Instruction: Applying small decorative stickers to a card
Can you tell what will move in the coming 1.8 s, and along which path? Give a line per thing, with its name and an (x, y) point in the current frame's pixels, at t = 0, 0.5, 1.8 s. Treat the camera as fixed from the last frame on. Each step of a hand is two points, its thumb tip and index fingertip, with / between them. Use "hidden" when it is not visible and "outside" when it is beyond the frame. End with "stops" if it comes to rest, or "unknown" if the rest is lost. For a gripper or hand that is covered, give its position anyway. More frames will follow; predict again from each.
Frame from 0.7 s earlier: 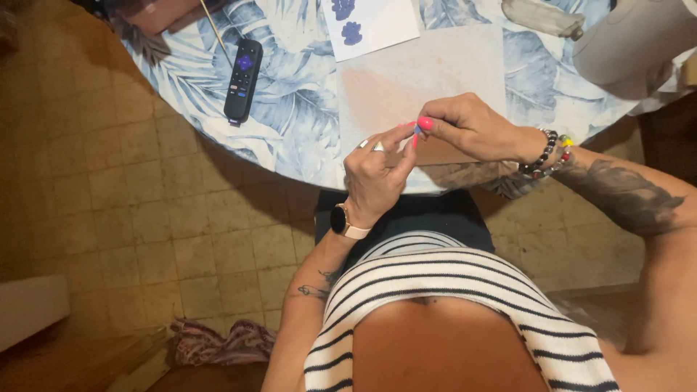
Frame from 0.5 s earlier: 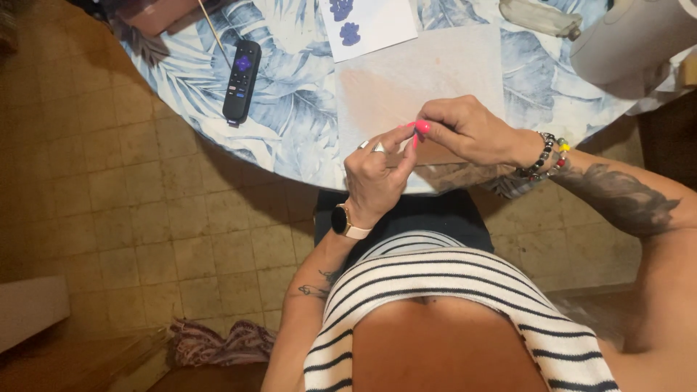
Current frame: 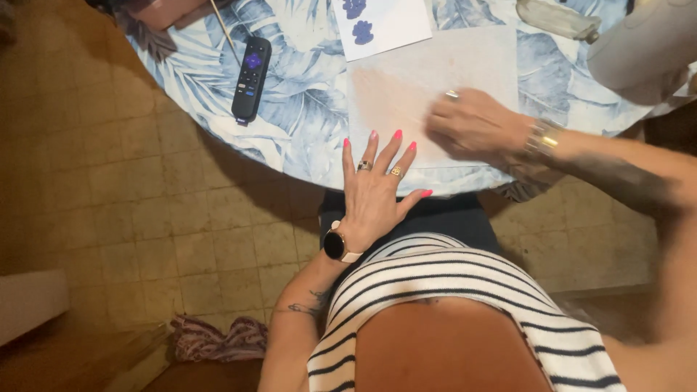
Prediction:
left hand: (428, 191)/(414, 148) (424, 194)/(413, 148) (436, 144)/(447, 120)
right hand: (426, 132)/(438, 132) (470, 152)/(478, 151) (444, 130)/(441, 144)

